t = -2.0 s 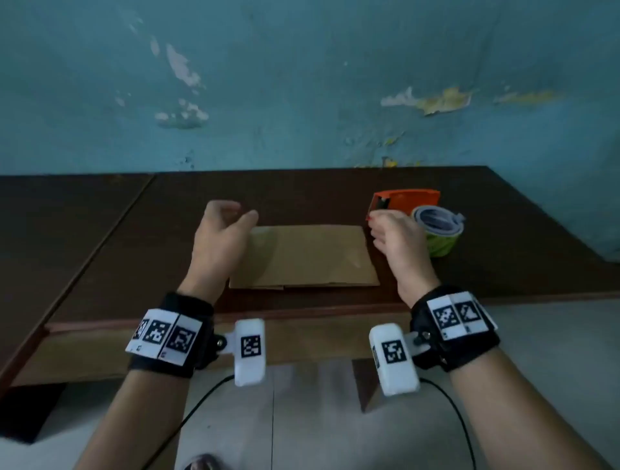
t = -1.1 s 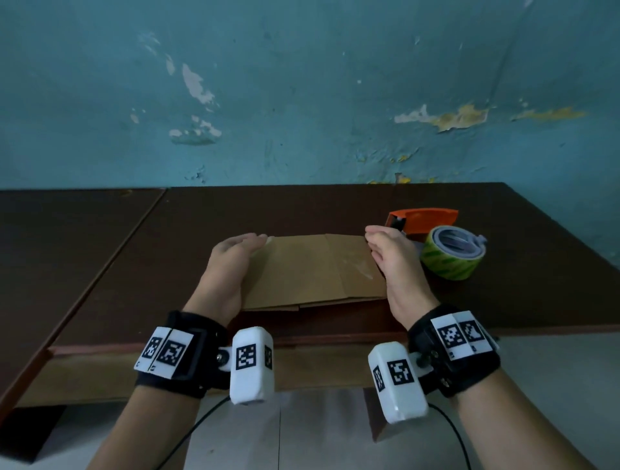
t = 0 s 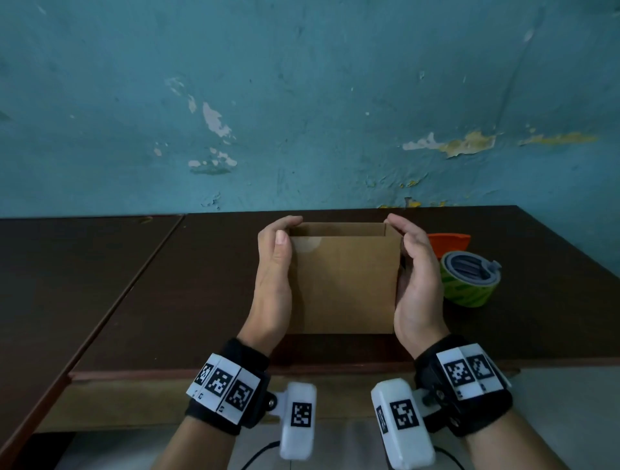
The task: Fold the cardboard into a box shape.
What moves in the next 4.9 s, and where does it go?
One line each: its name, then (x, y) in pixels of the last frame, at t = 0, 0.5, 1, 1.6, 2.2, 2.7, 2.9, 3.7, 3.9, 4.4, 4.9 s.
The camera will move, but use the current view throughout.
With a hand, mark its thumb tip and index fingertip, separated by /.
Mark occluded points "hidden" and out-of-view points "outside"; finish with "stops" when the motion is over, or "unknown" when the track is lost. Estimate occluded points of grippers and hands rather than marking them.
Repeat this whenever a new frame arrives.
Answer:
left hand: (277, 234)/(300, 220) (290, 243)/(307, 241) (292, 257)/(306, 245) (278, 240)/(303, 241) (287, 242)/(303, 236) (308, 251)/(322, 239) (311, 254)/(325, 237) (311, 271)/(322, 243) (291, 262)/(307, 242) (307, 256)/(317, 240) (311, 276)/(316, 241)
right hand: (408, 235)/(390, 216) (407, 245)/(388, 229) (400, 257)/(385, 235) (398, 249)/(384, 229) (400, 249)/(384, 229) (397, 249)/(382, 228) (398, 249)/(382, 228) (395, 248)/(381, 227) (395, 249)/(383, 227) (404, 236)/(385, 224) (390, 250)/(380, 230)

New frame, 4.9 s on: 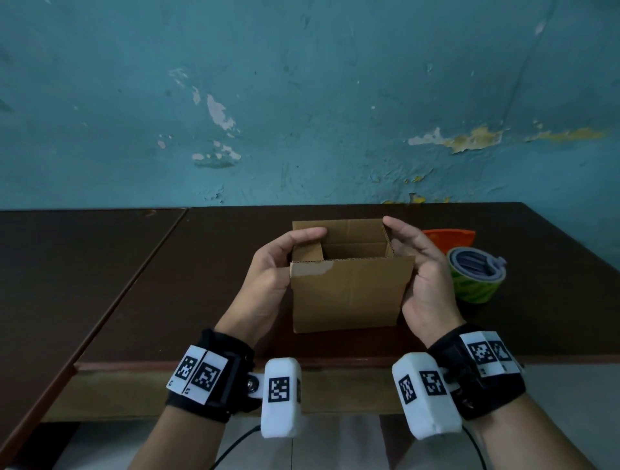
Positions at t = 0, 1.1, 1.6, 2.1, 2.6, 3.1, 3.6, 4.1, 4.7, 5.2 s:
left hand: (316, 270)/(321, 235) (308, 248)/(315, 271) (318, 251)/(308, 275) (318, 250)/(307, 276) (318, 248)/(307, 276) (316, 257)/(302, 210) (314, 252)/(306, 251) (314, 254)/(311, 242) (317, 257)/(321, 251) (327, 256)/(318, 255)
right hand: (396, 245)/(386, 224) (378, 254)/(381, 240) (380, 253)/(380, 240) (381, 252)/(379, 242) (401, 239)/(378, 241) (374, 257)/(382, 216) (382, 243)/(374, 242) (377, 251)/(373, 246) (371, 253)/(370, 243) (371, 260)/(374, 246)

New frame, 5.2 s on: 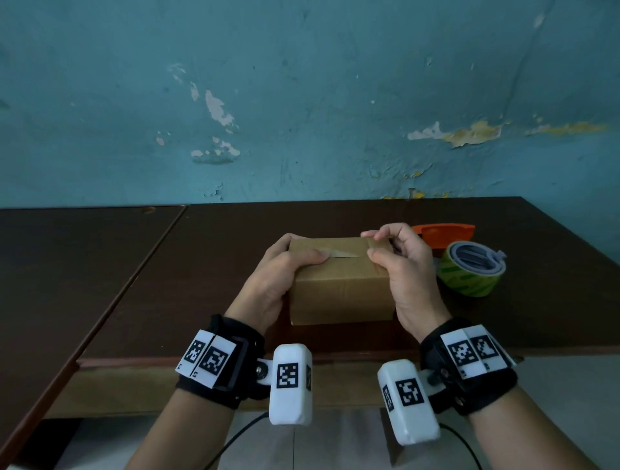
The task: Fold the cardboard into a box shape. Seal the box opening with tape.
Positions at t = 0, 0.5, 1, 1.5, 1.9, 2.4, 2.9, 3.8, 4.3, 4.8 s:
orange tape dispenser with tape roll: (463, 259) (463, 259) (463, 259) (463, 259) (463, 259) (444, 256) (465, 220) (403, 211) (371, 199) (371, 201)
left hand: (327, 251)/(319, 250) (319, 249)/(318, 246) (312, 249)/(315, 249) (312, 252)/(317, 239) (316, 252)/(317, 235) (314, 252)/(315, 238) (316, 249)/(318, 237) (319, 255)/(321, 228) (320, 243)/(338, 249) (322, 219)/(336, 243)
right hand: (371, 254)/(374, 241) (376, 244)/(371, 234) (377, 245)/(370, 238) (377, 248)/(371, 239) (398, 228)/(394, 222) (445, 251)/(456, 240) (479, 236)/(487, 214) (407, 237)/(433, 209) (369, 246)/(387, 218) (379, 239)/(386, 230)

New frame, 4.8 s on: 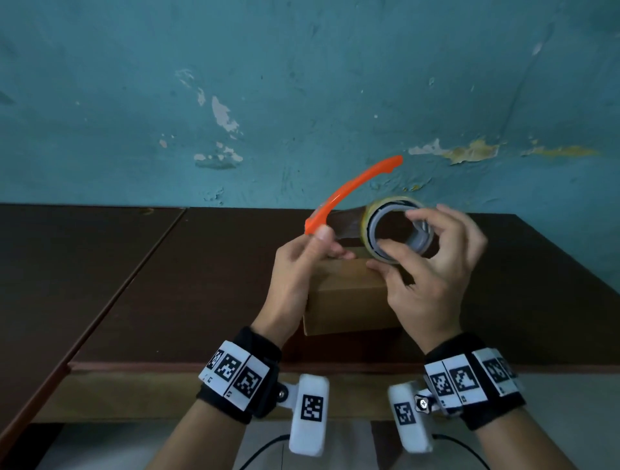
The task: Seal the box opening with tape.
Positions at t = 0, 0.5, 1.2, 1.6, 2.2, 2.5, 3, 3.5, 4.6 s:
brown cardboard box: (353, 293) (354, 292) (359, 291) (371, 295) (370, 294) (372, 293) (370, 299) stops
orange tape dispenser with tape roll: (376, 215) (374, 213) (374, 206) (383, 210) (380, 194) (374, 192) (372, 204) (372, 215) (364, 225)
left hand: (326, 231)/(338, 254) (343, 248)/(338, 249) (313, 235)/(335, 249) (357, 265)/(351, 251) (346, 272)/(341, 259) (349, 257)/(336, 273) (299, 246)/(334, 260) (309, 260)/(318, 262) (294, 264)/(303, 273)
right hand: (380, 252)/(387, 243) (382, 257)/(383, 256) (380, 228)/(413, 194) (412, 225)/(416, 199) (406, 209)/(400, 194) (398, 207)/(391, 193) (395, 215)/(397, 195) (383, 237)/(396, 205) (382, 243)/(390, 203)

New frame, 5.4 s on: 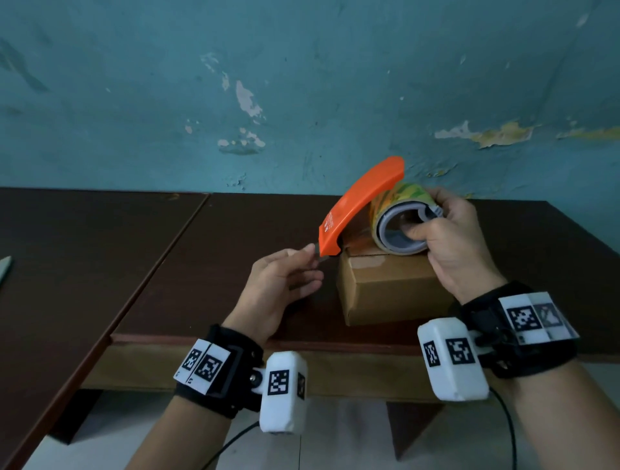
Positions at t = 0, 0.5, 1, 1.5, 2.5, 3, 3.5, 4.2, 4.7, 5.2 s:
orange tape dispenser with tape roll: (387, 209) (391, 207) (395, 210) (397, 212) (409, 211) stops
left hand: (313, 246)/(311, 262) (317, 263)/(313, 275) (329, 274)/(319, 287) (336, 281)/(326, 292) (344, 287)/(337, 302) (328, 265)/(309, 270) (327, 277)/(318, 261) (340, 281)/(337, 258) (331, 265)/(324, 254) (397, 288)/(363, 228)
right hand: (402, 233)/(405, 200) (408, 217)/(413, 191) (412, 226)/(421, 188) (413, 223)/(423, 189) (426, 221)/(428, 185) stops

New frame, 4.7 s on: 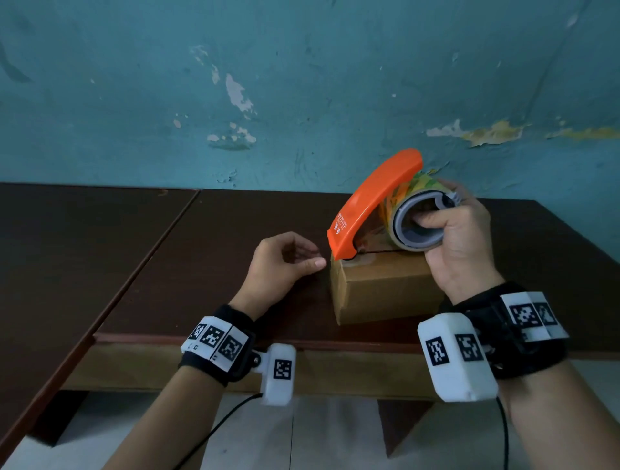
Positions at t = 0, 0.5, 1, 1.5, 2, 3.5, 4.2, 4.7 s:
orange tape dispenser with tape roll: (399, 204) (399, 204) (399, 204) (408, 204) (413, 205) (454, 207) stops
left hand: (321, 263)/(314, 252) (387, 285)/(354, 225) (384, 286)/(346, 219) (378, 288)/(349, 226) (372, 290)/(348, 228) (425, 291)/(382, 203) (414, 286)/(381, 205) (414, 287)/(379, 210)
right hand: (415, 222)/(423, 184) (415, 223)/(420, 183) (414, 226)/(429, 188) (427, 231)/(430, 179) (432, 234)/(431, 183) (476, 225)/(470, 165) (462, 213)/(477, 189) (445, 216)/(449, 201)

